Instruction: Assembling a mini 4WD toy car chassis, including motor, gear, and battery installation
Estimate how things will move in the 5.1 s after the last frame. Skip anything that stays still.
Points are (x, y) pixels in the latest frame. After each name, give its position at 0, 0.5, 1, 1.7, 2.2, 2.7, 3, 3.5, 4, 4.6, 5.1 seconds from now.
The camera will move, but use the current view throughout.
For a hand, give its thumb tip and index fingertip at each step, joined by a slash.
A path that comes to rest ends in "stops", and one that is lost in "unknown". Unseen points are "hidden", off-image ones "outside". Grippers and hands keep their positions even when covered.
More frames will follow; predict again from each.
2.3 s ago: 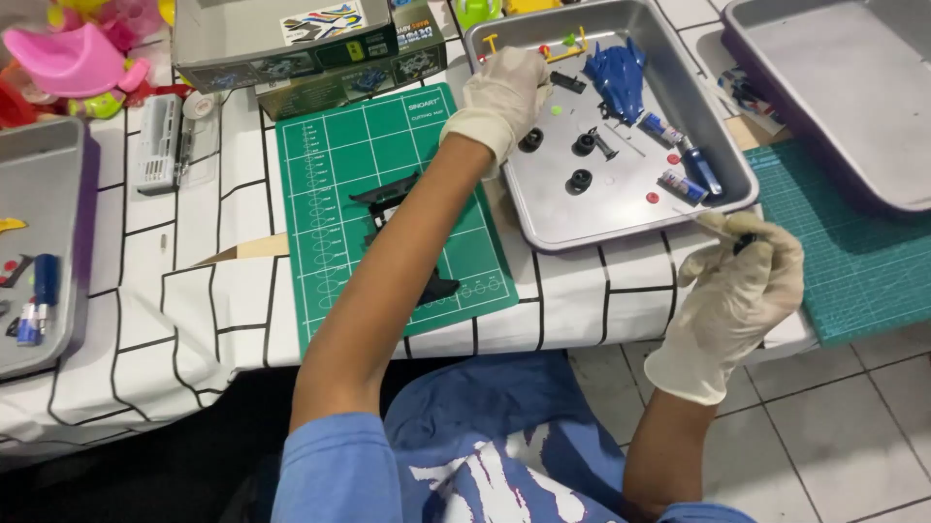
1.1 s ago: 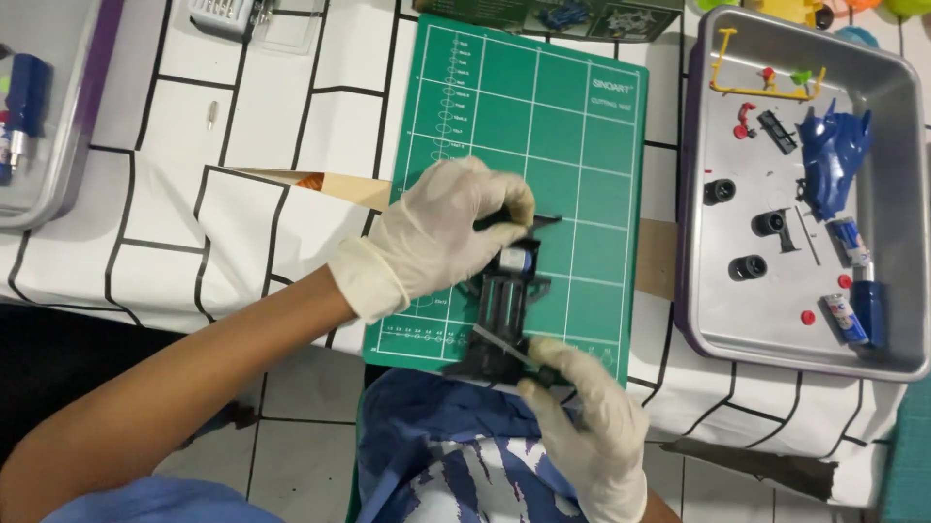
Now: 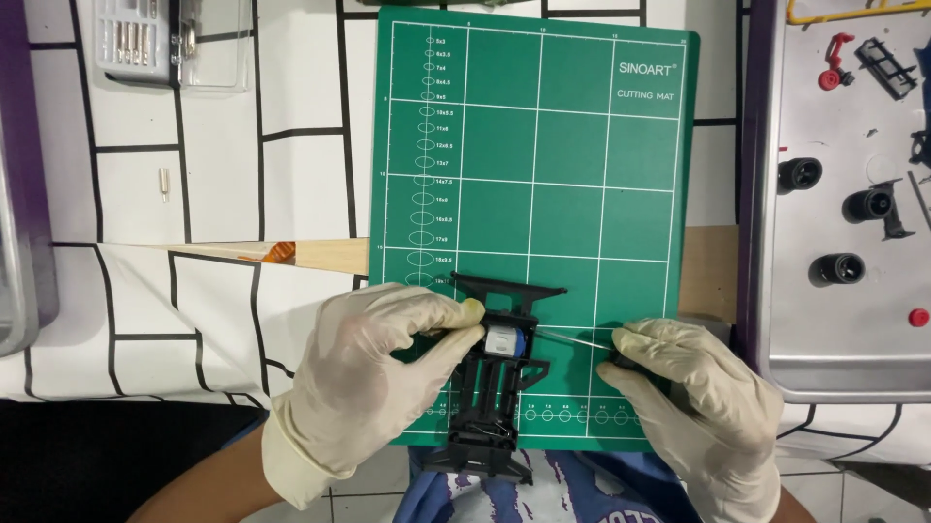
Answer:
black toy car chassis with motor: (492, 378) (493, 380) (494, 381) (492, 386) (492, 389) (499, 381) (498, 378) (493, 382) (493, 385) (505, 370) (506, 346)
black wheel with attached axle: (626, 357) (605, 348) (578, 340) (569, 339) (567, 339) (573, 331) (570, 324) (553, 335) (550, 334) (565, 339) (544, 402)
black toy wheel: (836, 270) (836, 270) (836, 270) (836, 270) (836, 270) (836, 270) (836, 270) (836, 270) (836, 270) (853, 269) (915, 363)
small lime green gear: hidden hidden hidden hidden hidden hidden hidden hidden (479, 322) (492, 318) (554, 325)
left hand: (485, 337)/(476, 315) (473, 329)/(481, 315) (473, 333)/(484, 317) (457, 335)/(471, 322) (472, 338)/(482, 318) (476, 339)/(481, 330) (473, 332)/(476, 318) (469, 317)/(471, 321) (469, 311)/(474, 314) (574, 475)/(455, 322) (546, 465)/(536, 276)
right hand: (598, 366)/(702, 371) (574, 356)/(611, 327) (560, 350)/(629, 318) (543, 344)/(609, 340) (566, 351)/(577, 339) (556, 352)/(552, 325) (550, 358)/(556, 317) (552, 349)/(571, 321) (550, 350)/(571, 321) (867, 307)/(887, 242) outside

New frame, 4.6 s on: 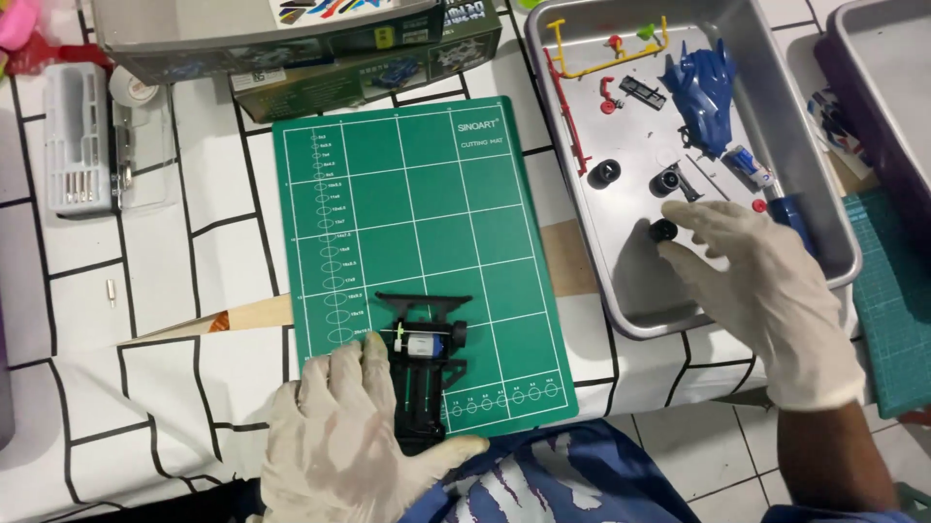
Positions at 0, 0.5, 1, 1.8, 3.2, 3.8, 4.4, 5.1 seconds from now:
black toy car chassis with motor: (420, 375) (409, 349) (408, 366) (400, 360) (396, 350) (387, 350) (382, 321) (401, 305)
black wheel with attached axle: (458, 334) (444, 384) (442, 402) (435, 397) (448, 386) (450, 379) (438, 303) hidden
black toy wheel: (663, 231) (670, 272) (492, 301) (455, 319) (427, 299) (426, 305) (391, 255) hidden
small lime green gear: (399, 333) (442, 322) (453, 352) (448, 344) (438, 321) (432, 319) (403, 265) hidden
left hand: (496, 450)/(363, 339) (466, 443)/(410, 283) (433, 378)/(443, 338) (422, 375)/(428, 329) (399, 428)/(355, 320) (361, 412)/(297, 303) (399, 398)/(299, 314) (644, 176)/(635, 151)
right hand: (665, 251)/(664, 204) (728, 343)/(714, 307) (503, 323)/(497, 293) (465, 333)/(468, 309) (424, 419)/(407, 277) (419, 399)/(410, 294) (719, 258)/(708, 221) (748, 207)/(731, 186)

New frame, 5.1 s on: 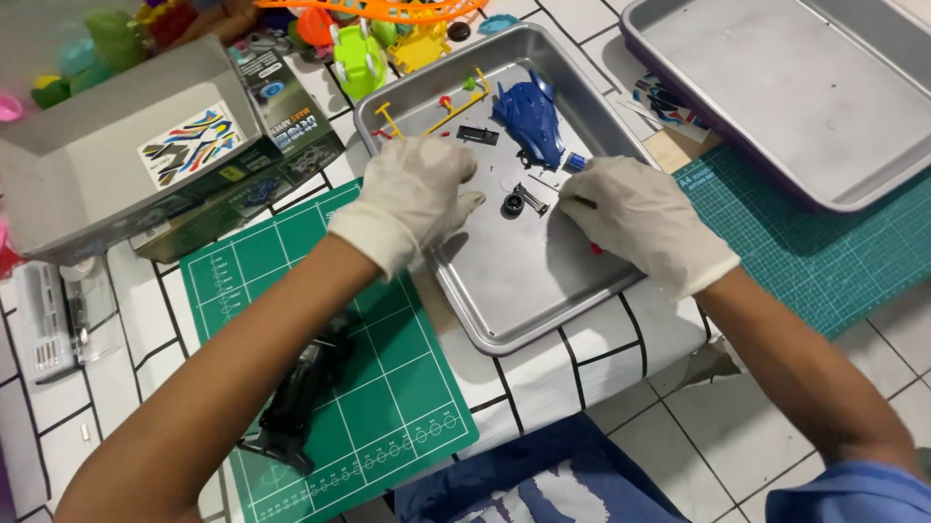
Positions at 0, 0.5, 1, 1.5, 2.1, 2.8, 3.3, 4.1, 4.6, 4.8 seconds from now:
black toy wheel: (447, 217) (445, 219) (324, 299) (234, 450) (243, 448) (250, 440) (267, 438) (306, 461) (307, 472) outside
thin metal axle: (543, 183) (535, 195) (547, 214) (355, 436) (311, 451) (318, 449) (307, 442) (327, 456) (326, 465) (300, 471)
left hand: (474, 208)/(461, 190) (446, 227)/(437, 213) (349, 310)/(326, 289) (253, 466)/(206, 440) (236, 461)/(261, 416) (234, 452)/(267, 426) (266, 453)/(262, 430) (330, 469)/(276, 447) (336, 481)/(291, 449) (286, 519)/(289, 504)
right hand: (569, 208)/(557, 193) (557, 209)/(557, 203) (560, 224)/(545, 184) (391, 438)/(365, 433) (365, 457)/(324, 435) (345, 448)/(315, 432) (359, 433)/(324, 432) (372, 442)/(328, 437) (357, 455)/(296, 446) (341, 448)/(320, 378)

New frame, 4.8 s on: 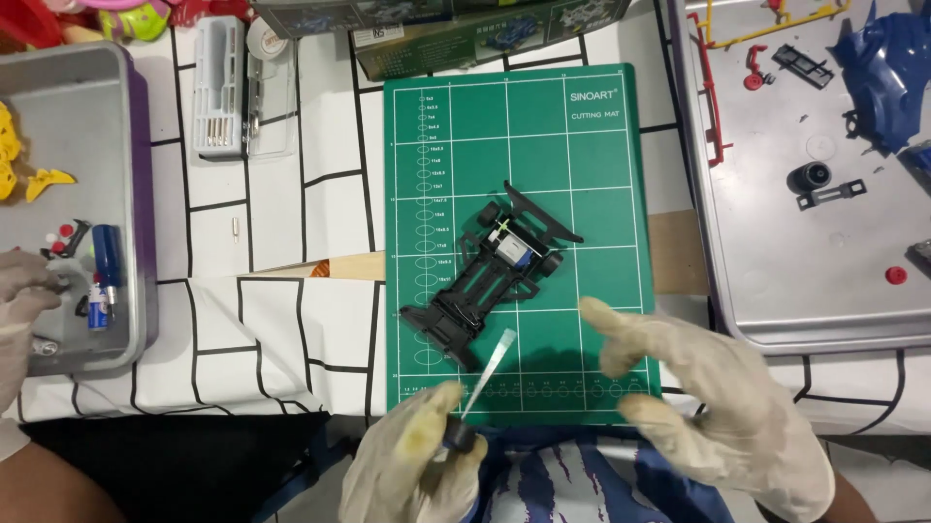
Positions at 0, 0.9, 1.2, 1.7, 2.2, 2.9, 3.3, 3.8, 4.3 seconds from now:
black toy car chassis with motor: (489, 276) (489, 278) (487, 282) (488, 279) (492, 283) (515, 286) (516, 291) (513, 289) (505, 288)
black wheel with attached axle: (550, 263) (547, 260) (545, 263) (543, 256) (543, 253) (550, 240) (551, 239) (547, 242) (540, 240)
black toy wheel: (489, 214) (483, 215) (480, 220) (475, 218) (470, 225) (473, 244) (475, 245) (468, 248) (463, 246)
black toy wheel: (460, 434) hidden hidden hidden hidden (802, 294) (830, 212) stops
thin metal axle: (487, 378) (526, 338) (516, 343) (545, 329) (552, 320) (760, 261) (777, 216) stops
small lime green gear: (502, 227) (497, 226) (494, 230) (489, 227) (487, 232) (492, 242) (492, 242) (487, 247) (481, 244)
left hand: (475, 425)/(469, 406) (490, 366)/(450, 295) (491, 370)/(463, 309) (506, 379)/(463, 301) (529, 384)/(484, 310) (571, 385)/(542, 323) (546, 415)/(534, 330) (535, 403)/(502, 322) (524, 361)/(531, 329)
right hand: (627, 403)/(606, 306) (556, 392)/(541, 358) (554, 384)/(536, 353) (588, 373)/(571, 338) (582, 376)/(574, 339) (789, 313)/(775, 272) outside (911, 188)/(916, 151) (886, 195)/(892, 172)

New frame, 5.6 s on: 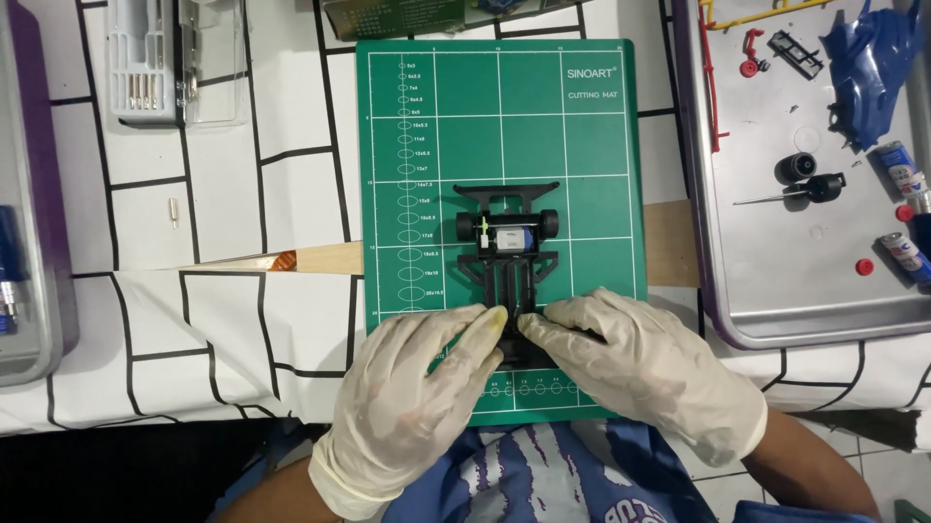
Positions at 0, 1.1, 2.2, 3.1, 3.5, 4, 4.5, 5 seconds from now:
left hand: (496, 343)/(503, 308) (525, 366)/(515, 328) (512, 443)/(529, 411) (510, 449)/(509, 404) (532, 426)/(521, 409) (520, 409)/(510, 398) (500, 442)/(495, 403) (531, 416)/(529, 404)
right hand: (550, 335)/(530, 318) (541, 356)/(536, 355) (545, 401)/(534, 383) (560, 429)/(539, 385) (553, 411)/(556, 384) (539, 409)/(569, 387) (542, 410)/(562, 402) (553, 402)/(570, 402)

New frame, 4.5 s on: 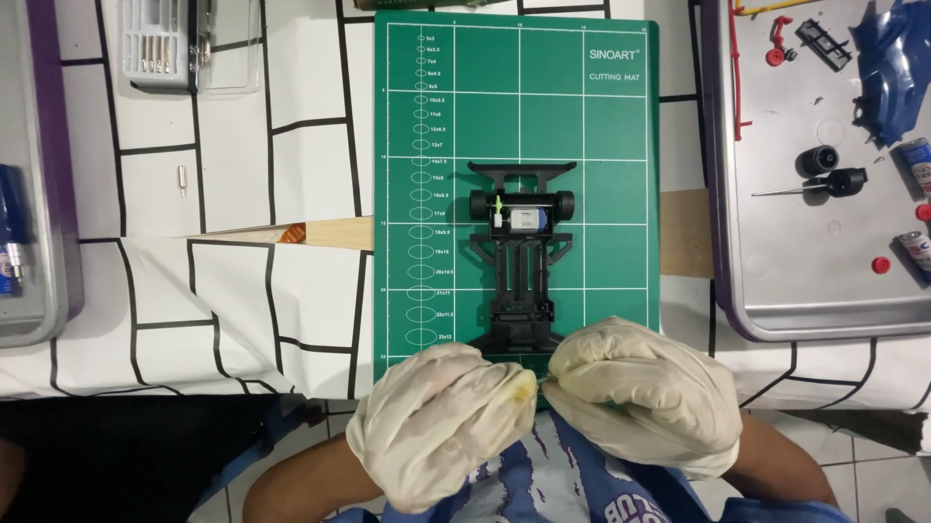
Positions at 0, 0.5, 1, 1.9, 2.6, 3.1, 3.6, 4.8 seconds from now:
black toy car chassis with motor: (521, 257) (521, 257) (521, 257) (523, 256) (523, 254) (523, 252) (524, 256) (540, 264)
black wheel with attached axle: (564, 206) (564, 206) (564, 206) (566, 203) (565, 203) (563, 201) (565, 204) (583, 217)
black toy wheel: (479, 205) (479, 205) (479, 205) (480, 204) (479, 202) (478, 202) (480, 204) (502, 216)
small lime green gear: (498, 205) (498, 205) (498, 205) (499, 204) (499, 203) (498, 202) (499, 205) (519, 216)
left hand: (506, 421)/(503, 382) (539, 396)/(538, 383) (533, 393)/(518, 377) (514, 323)/(508, 309) (500, 312)/(502, 304) (512, 303)/(493, 318) (481, 299)/(481, 328) (561, 361)/(567, 316)
right hand: (548, 392)/(570, 384) (559, 386)/(577, 386) (571, 375)/(573, 373) (552, 310)/(563, 295) (578, 309)/(578, 320) (564, 298)/(575, 316) (559, 341)/(560, 330) outside/(921, 286)

